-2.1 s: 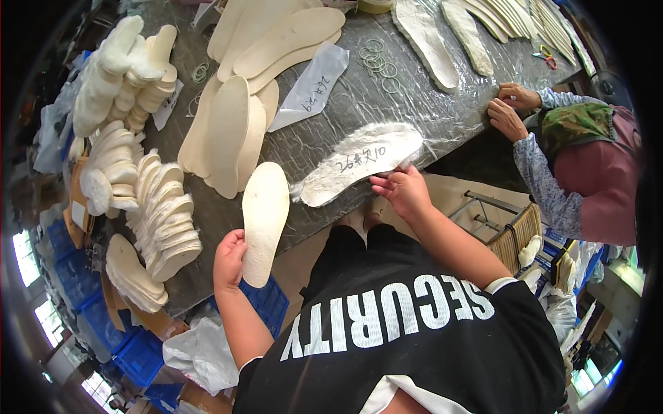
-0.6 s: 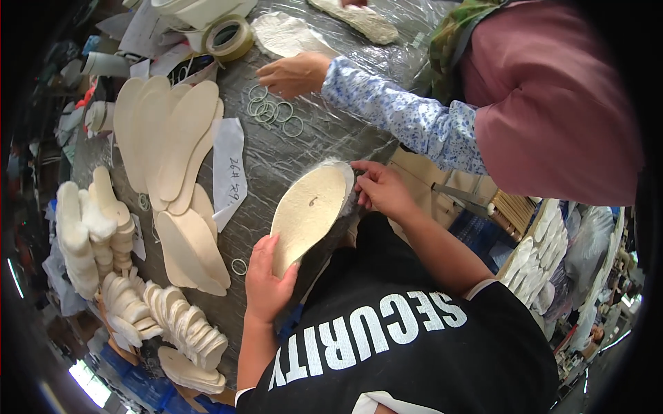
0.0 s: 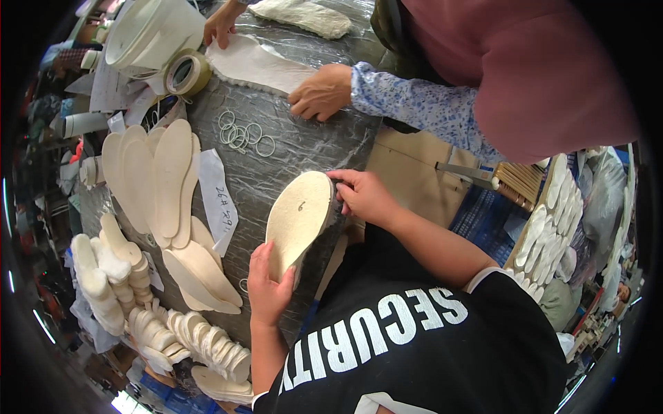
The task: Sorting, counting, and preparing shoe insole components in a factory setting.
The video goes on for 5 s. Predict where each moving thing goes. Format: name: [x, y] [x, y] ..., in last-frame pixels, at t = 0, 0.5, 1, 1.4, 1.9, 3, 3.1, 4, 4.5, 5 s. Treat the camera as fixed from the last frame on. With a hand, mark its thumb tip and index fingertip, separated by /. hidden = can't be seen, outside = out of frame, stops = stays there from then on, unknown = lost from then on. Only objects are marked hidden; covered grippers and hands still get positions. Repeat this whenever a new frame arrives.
cream flat insole with a small mark: [294, 226] [294, 224] [294, 223] [299, 221] [300, 229] [308, 219] [309, 219] stops
white furry insole liner with backing film: [330, 209] [329, 210] [281, 207] [280, 212] hidden hidden hidden [290, 211] stops
right hand: [338, 188]/[326, 178] [338, 188]/[324, 180] [339, 189]/[325, 179] [340, 198]/[336, 171] [328, 244]/[274, 213] [297, 269]/[273, 263] [291, 275]/[278, 270] [282, 281]/[279, 277] stops

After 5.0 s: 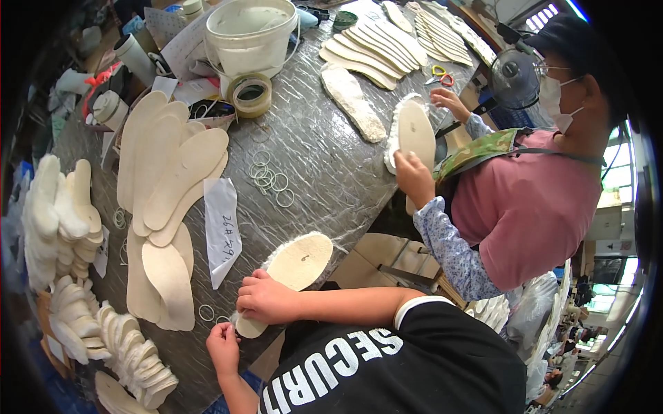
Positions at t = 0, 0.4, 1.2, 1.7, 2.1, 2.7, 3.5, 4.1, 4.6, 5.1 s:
cream flat insole with a small mark: [290, 272] [290, 270] [293, 267] [282, 278] [285, 278] [283, 278] [276, 287] [273, 282] stops
white furry insole liner with backing film: [272, 259] [273, 258] hidden hidden hidden hidden [247, 296] [242, 293] [251, 277] [259, 261]
off-white furry insole: [353, 102] [353, 102] [352, 106] [347, 109] [345, 107] [336, 109] stops
left hand: [230, 327]/[232, 328] [232, 251]/[233, 244] [343, 159]/[352, 152] [337, 150]/[326, 143] [333, 144]/[330, 145] [282, 136]/[281, 136] [235, 313]/[234, 311] [241, 306]/[244, 307] [234, 307]/[239, 307] [223, 318]/[226, 317]
right hand: [247, 316]/[246, 313] [242, 314]/[243, 310] [219, 292]/[214, 284] [212, 302]/[206, 294] [213, 299]/[207, 295] [222, 307]/[216, 304] [260, 302]/[255, 299] [254, 292]/[251, 288] [254, 283]/[247, 279] [318, 234]/[320, 227]

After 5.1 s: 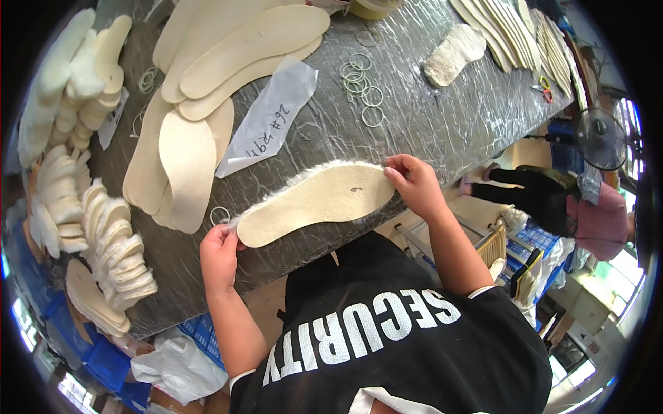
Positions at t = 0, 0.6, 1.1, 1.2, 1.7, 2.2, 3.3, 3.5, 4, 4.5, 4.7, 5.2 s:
cream flat insole with a small mark: [316, 200] [337, 195] [329, 185] [337, 186] [338, 204] [343, 224] [349, 192] [350, 197] [340, 186] [371, 209] [373, 211] [380, 212]
white furry insole liner with backing film: [306, 176] [339, 163] [343, 190] [349, 192] [348, 212] [355, 231] [364, 195] [364, 199] [388, 158] [375, 194] [372, 202] [382, 202]
left hand: [235, 228]/[239, 229] [343, 227]/[342, 174] [339, 213]/[334, 145] [340, 214]/[335, 144] [332, 231]/[344, 156] [321, 250]/[359, 199] [349, 206]/[365, 143] [355, 215]/[369, 146] [333, 176]/[333, 149] [339, 213]/[344, 197] [355, 219]/[351, 200] [374, 201]/[370, 202]
right hand: [386, 172]/[389, 165] [400, 165]/[384, 169] [372, 191]/[363, 186] [369, 190]/[361, 187] [368, 193]/[360, 196] [368, 208]/[362, 218] [382, 182]/[372, 186] [380, 179]/[372, 183] [376, 189]/[377, 183] [390, 212]/[403, 173] [387, 218]/[389, 190] [390, 223]/[406, 199]

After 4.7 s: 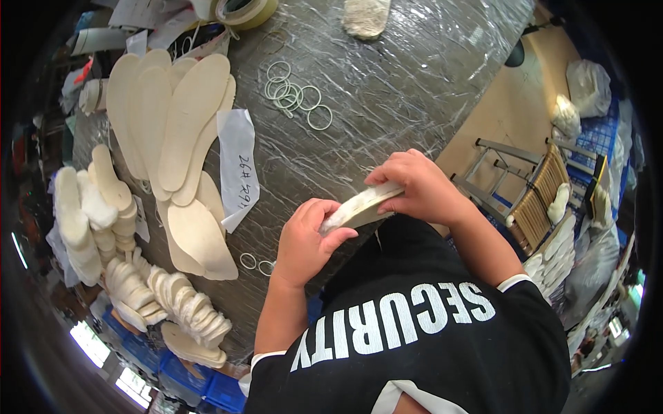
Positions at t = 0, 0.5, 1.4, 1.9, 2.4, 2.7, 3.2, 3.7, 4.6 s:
white furry insole liner with backing film: [358, 203] [364, 202] [363, 196] [348, 194] [343, 197] [334, 193] [352, 174] [319, 222] [311, 214]
left hand: [346, 227]/[336, 210] [356, 205]/[353, 206] [357, 220]/[351, 199] [321, 208]/[323, 202] [313, 215]/[321, 212] [295, 230]/[300, 220] [290, 241]/[302, 236] [308, 238]/[317, 237] [314, 240]/[312, 225]
right hand: [382, 213]/[371, 184] [382, 220]/[388, 189] [377, 201]/[380, 188] [370, 196]/[364, 174] [362, 203]/[344, 178] [354, 206]/[336, 182] [338, 245]/[299, 223] [347, 242]/[317, 226] [344, 233]/[313, 210]

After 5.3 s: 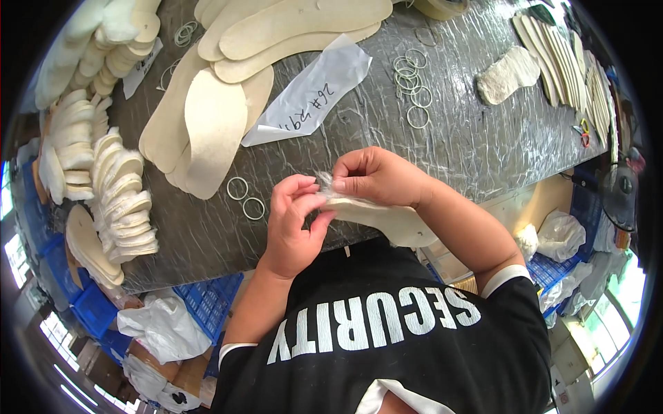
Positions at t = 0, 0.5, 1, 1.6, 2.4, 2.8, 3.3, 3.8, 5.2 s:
cream flat insole with a small mark: [381, 219] [373, 227] [378, 225] [380, 224] [371, 223] [365, 225] [366, 202] [403, 226] [378, 186]
white furry insole liner with backing film: [352, 201] [353, 207] [352, 206] [353, 201] [337, 190] [333, 188] [354, 213] [398, 240] [359, 166]
left hand: [329, 212]/[320, 194] [332, 218]/[325, 211] [329, 206]/[322, 201] [333, 202]/[323, 198] [330, 202]/[327, 195] [314, 189]/[315, 187] [299, 169]/[309, 158] [345, 215]/[347, 204] [326, 205]/[322, 205]
right hand: [333, 189]/[337, 193] [326, 186]/[333, 198] [326, 184]/[334, 196] [330, 175]/[337, 189] [341, 205]/[340, 180] [342, 211]/[346, 199] [355, 184]/[350, 191] [342, 202]/[335, 213] [359, 223]/[368, 210]

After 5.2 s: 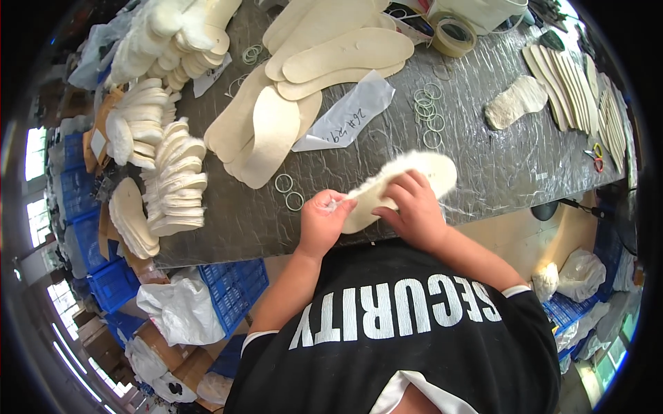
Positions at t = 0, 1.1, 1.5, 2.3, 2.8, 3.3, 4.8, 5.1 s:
cream flat insole with a small mark: [396, 191] [419, 183] [425, 184] [426, 186] [421, 197] [438, 190] [539, 279] [547, 290]
white furry insole liner with backing film: [381, 174] [402, 180] [408, 178] [382, 200] [406, 184] [427, 173] [541, 266] [555, 280]
fanned stack of cream insoles: [334, 43] [334, 43] [334, 43] [334, 43] [328, 28] [372, 64] [383, 83] [383, 83]
left hand: [353, 203]/[350, 204] [383, 224]/[385, 227] [390, 227]/[387, 225] [240, 172]/[240, 177] [288, 72]/[285, 61] [326, 67]/[332, 54] [432, 171]/[442, 158] [536, 274]/[544, 264]
right hand: [378, 220]/[386, 209] [399, 216]/[385, 209] [407, 221]/[390, 204] [392, 202]/[395, 188] [384, 209]/[392, 195] [398, 206]/[400, 193] [521, 278]/[530, 261] [537, 288]/[545, 272]

